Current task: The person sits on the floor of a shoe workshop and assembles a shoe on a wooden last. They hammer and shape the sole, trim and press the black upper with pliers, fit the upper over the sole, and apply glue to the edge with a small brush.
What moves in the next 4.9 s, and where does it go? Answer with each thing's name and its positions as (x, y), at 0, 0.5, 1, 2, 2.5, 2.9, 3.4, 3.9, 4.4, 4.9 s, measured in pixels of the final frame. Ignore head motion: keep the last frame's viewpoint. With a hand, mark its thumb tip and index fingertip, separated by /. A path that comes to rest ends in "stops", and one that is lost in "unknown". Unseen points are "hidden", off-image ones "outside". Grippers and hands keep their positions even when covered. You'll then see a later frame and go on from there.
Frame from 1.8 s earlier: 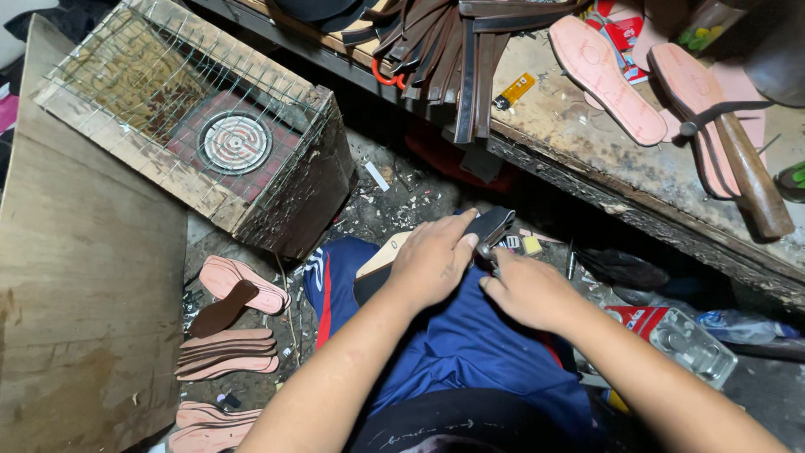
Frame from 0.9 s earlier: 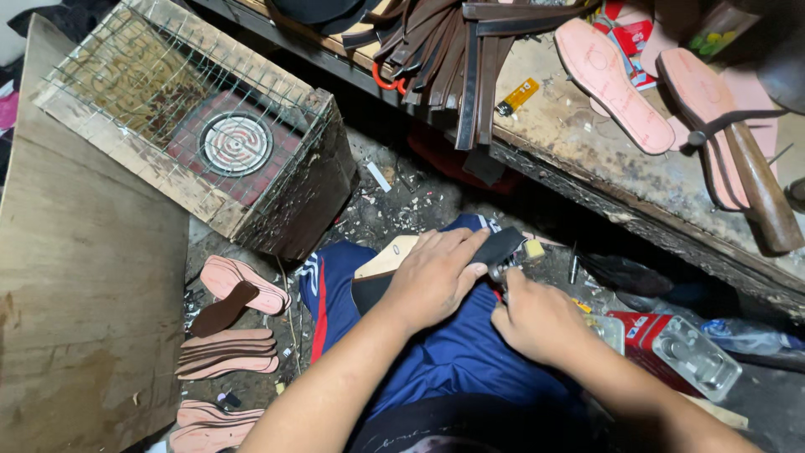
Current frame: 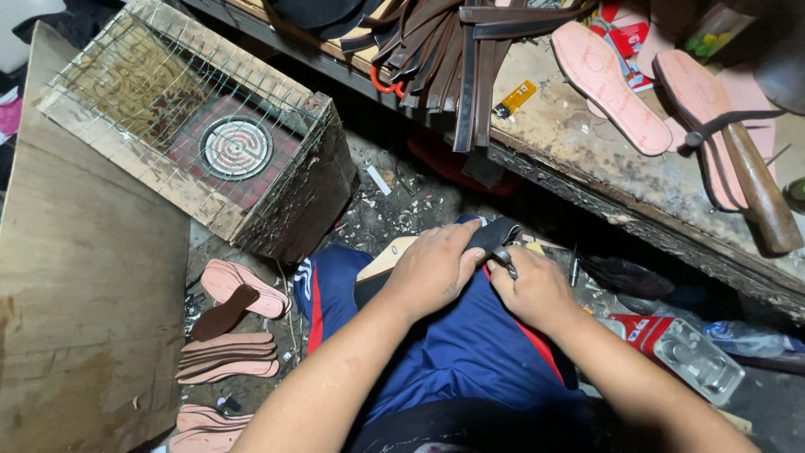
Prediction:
shoe with black upper on wooden last: (430, 262) (435, 268) (434, 270) (439, 279) (439, 277) (438, 275) (441, 278) (439, 273) (449, 268) (437, 275)
metal pliers with grey handles: (506, 262) (514, 269) (516, 271) (525, 279) (523, 273) (518, 270) (517, 272) (513, 268) (510, 267) (504, 280)
left hand: (479, 255)/(477, 222) (489, 256)/(485, 224) (491, 266)/(488, 229) (497, 275)/(494, 244) (498, 265)/(489, 249) (502, 262)/(493, 247) (505, 264)/(496, 246) (507, 256)/(499, 240) (504, 254)/(503, 237) (492, 268)/(494, 241)
right hand: (493, 271)/(503, 266) (508, 290)/(511, 266) (499, 275)/(510, 265) (531, 300)/(541, 288) (526, 295)/(539, 281) (519, 286)/(533, 274) (523, 283)/(529, 267) (513, 283)/(523, 268) (511, 285)/(522, 275) (506, 291)/(516, 284)

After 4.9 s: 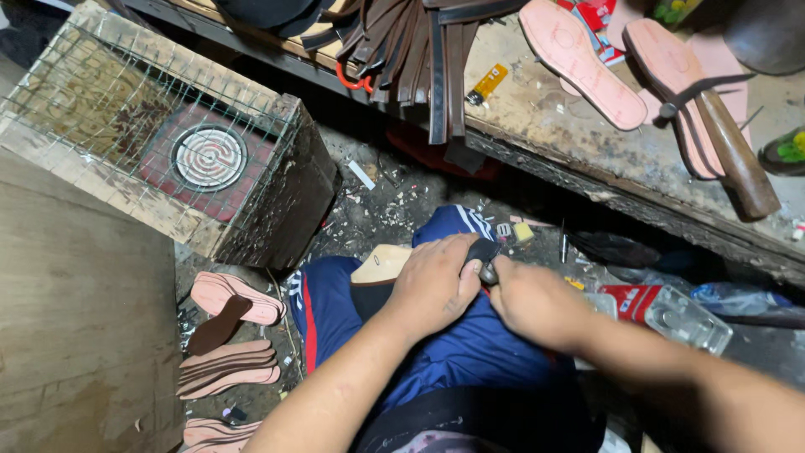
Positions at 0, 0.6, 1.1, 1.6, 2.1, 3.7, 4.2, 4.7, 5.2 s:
shoe with black upper on wooden last: (421, 277) (424, 276) (428, 274) (423, 262) (426, 269) (414, 291) (406, 292) stops
metal pliers with grey handles: (489, 273) (493, 273) (499, 264) (475, 260) (498, 264) (500, 378) stops
hammer with wooden handle: (729, 141) (729, 141) (729, 141) (729, 141) (729, 141) hidden (432, 241) (430, 263) (430, 343)
left hand: (475, 265)/(475, 237) (476, 268)/(475, 239) (476, 266)/(476, 238) (466, 250)/(469, 226) (468, 262)/(471, 233) (406, 234)/(426, 215) (380, 206)/(420, 218) (370, 204)/(415, 222) (359, 202)/(414, 221)
right hand: (493, 284)/(502, 275) (485, 284)/(500, 278) (495, 287)/(500, 268) (480, 275)/(493, 267) (486, 299)/(504, 295) unknown

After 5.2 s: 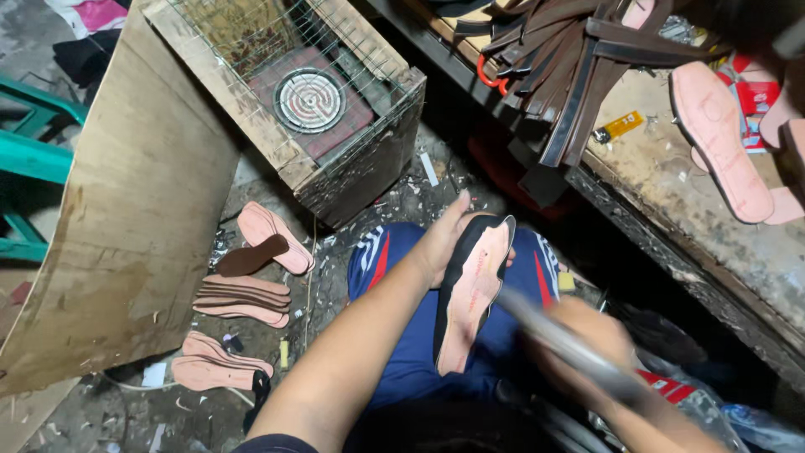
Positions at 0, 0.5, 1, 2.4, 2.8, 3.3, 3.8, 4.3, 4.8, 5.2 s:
shoe with black upper on wooden last: (473, 291) (470, 295) (476, 300) (452, 275) (451, 304) (458, 332) (444, 279) (487, 293) (432, 257) (390, 265)
metal pliers with grey handles: (541, 413) (541, 413) (541, 413) (530, 373) (516, 374) (527, 390) (511, 321) (549, 305) (479, 272) (424, 284)
hammer with wooden handle: (566, 346) (537, 255) (725, 243) outside stops
left hand: (466, 192)/(510, 228) (474, 194)/(512, 225) (498, 263)/(507, 242) (476, 305)/(482, 248) (473, 341)/(482, 284) (484, 377)/(502, 328) (452, 285)/(469, 235) (501, 304)/(518, 253) (450, 274)/(452, 219) (389, 262)/(391, 219)
right hand: (529, 329)/(540, 315) (534, 294)/(547, 278) (688, 267)/(721, 264) (527, 406)/(500, 341) (519, 406)/(470, 356) (519, 407)/(489, 387) (495, 326)/(465, 310) (536, 333)/(537, 256) (467, 279)/(481, 259) (439, 324)/(450, 259)

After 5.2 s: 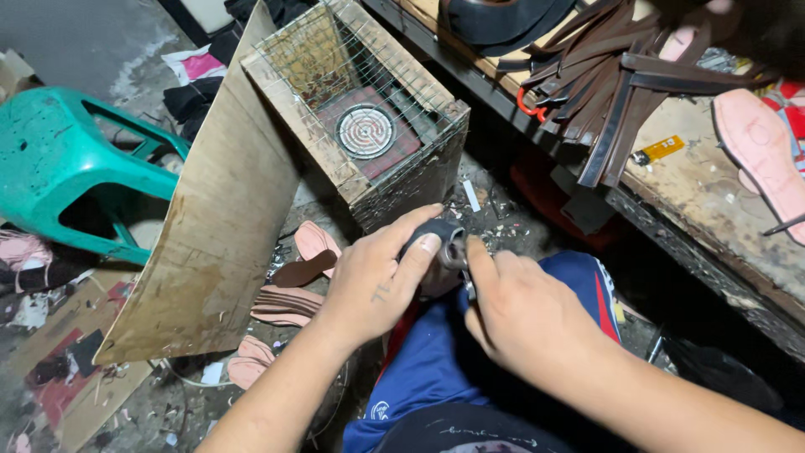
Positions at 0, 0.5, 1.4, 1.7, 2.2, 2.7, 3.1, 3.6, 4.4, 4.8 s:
shoe with black upper on wooden last: (433, 249) (443, 262) (436, 258) (440, 271) (464, 281) (435, 261) (428, 269) (449, 283) (428, 278) (423, 253)
metal pliers with grey handles: (462, 271) (485, 304) (463, 283) (475, 324) (508, 310) (460, 294) (458, 329) (502, 327) (455, 338) (484, 267)
left hand: (432, 245)/(435, 212) (446, 259)/(456, 235) (437, 256)/(450, 229) (441, 267)/(451, 247) (472, 288)/(472, 257) (440, 261)/(446, 229) (434, 265)/(437, 247) (460, 292)/(458, 256) (431, 278)/(438, 256) (426, 246)/(423, 231)
right hand: (474, 309)/(484, 252) (471, 336)/(465, 310) (458, 322)/(476, 293) (457, 355)/(460, 330) (505, 343)/(505, 308) (455, 324)/(470, 300) (446, 358)/(433, 340) (500, 354)/(462, 340) (438, 365)/(435, 349) (445, 278)/(456, 259)

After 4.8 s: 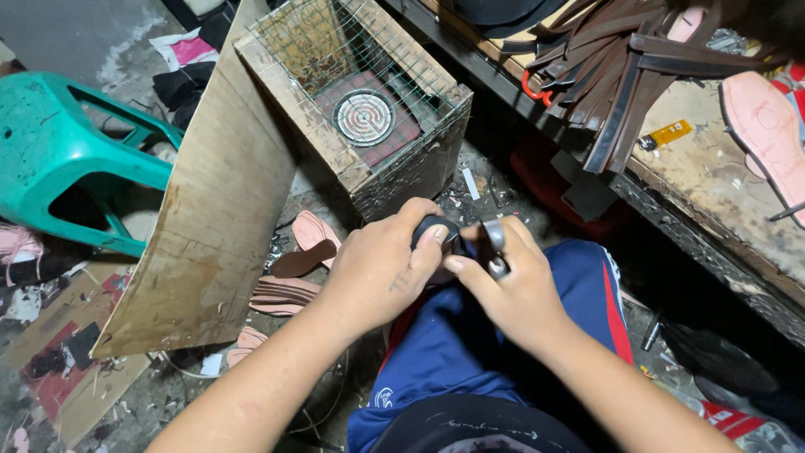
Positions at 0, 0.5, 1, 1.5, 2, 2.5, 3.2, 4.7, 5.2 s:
shoe with black upper on wooden last: (434, 240) (440, 244) (462, 268) (466, 251) (511, 275) (508, 279) (501, 277) (488, 277) (489, 277)
metal pliers with grey handles: (496, 254) (509, 255) (506, 310) (494, 286) (514, 322) (521, 339) (498, 310) (518, 355) (496, 328)
left hand: (438, 233)/(434, 218) (442, 243)/(434, 220) (466, 285)/(460, 252) (462, 257)/(456, 230) (495, 276)/(505, 256) (492, 276)/(499, 251) (481, 285)/(494, 262) (470, 287)/(471, 267) (469, 293)/(471, 269)
right hand: (455, 266)/(467, 246) (472, 267)/(477, 252) (489, 330)/(472, 324) (481, 297)/(489, 288) (492, 342)/(502, 322) (503, 345)/(480, 318) (483, 334)/(497, 315) (487, 329)/(466, 324) (485, 341)/(481, 332)

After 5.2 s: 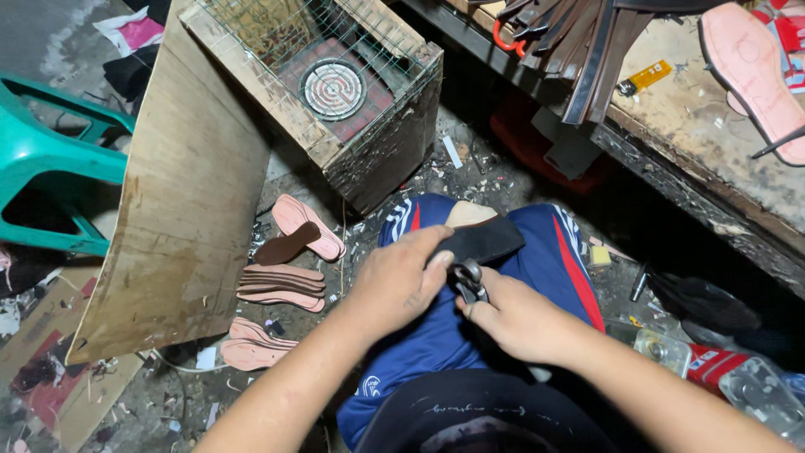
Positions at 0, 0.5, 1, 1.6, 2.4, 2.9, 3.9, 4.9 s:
shoe with black upper on wooden last: (468, 240) (464, 240) (462, 242) (456, 241) (450, 241) (498, 268) (530, 256) (523, 257)
metal pliers with grey handles: (477, 292) (461, 276) (467, 285) (449, 311) (493, 311) (593, 379) hidden hidden
hammer with wooden handle: (782, 141) (782, 141) (782, 141) (782, 141) (782, 141) (782, 141) (691, 205) (674, 187)
left hand: (448, 259)/(449, 234) (444, 255)/(440, 232) (441, 261)/(426, 241) (431, 248)/(416, 234) (426, 256)/(404, 242) (517, 230)/(517, 201) (576, 167)/(581, 202) (566, 161)/(572, 200)
right hand: (469, 307)/(466, 298) (463, 300)/(473, 286) (453, 296)/(467, 297) (436, 291)/(422, 294) (499, 335)/(498, 292) (744, 234)/(787, 209) (651, 253)/(646, 245) (641, 248)/(642, 239)

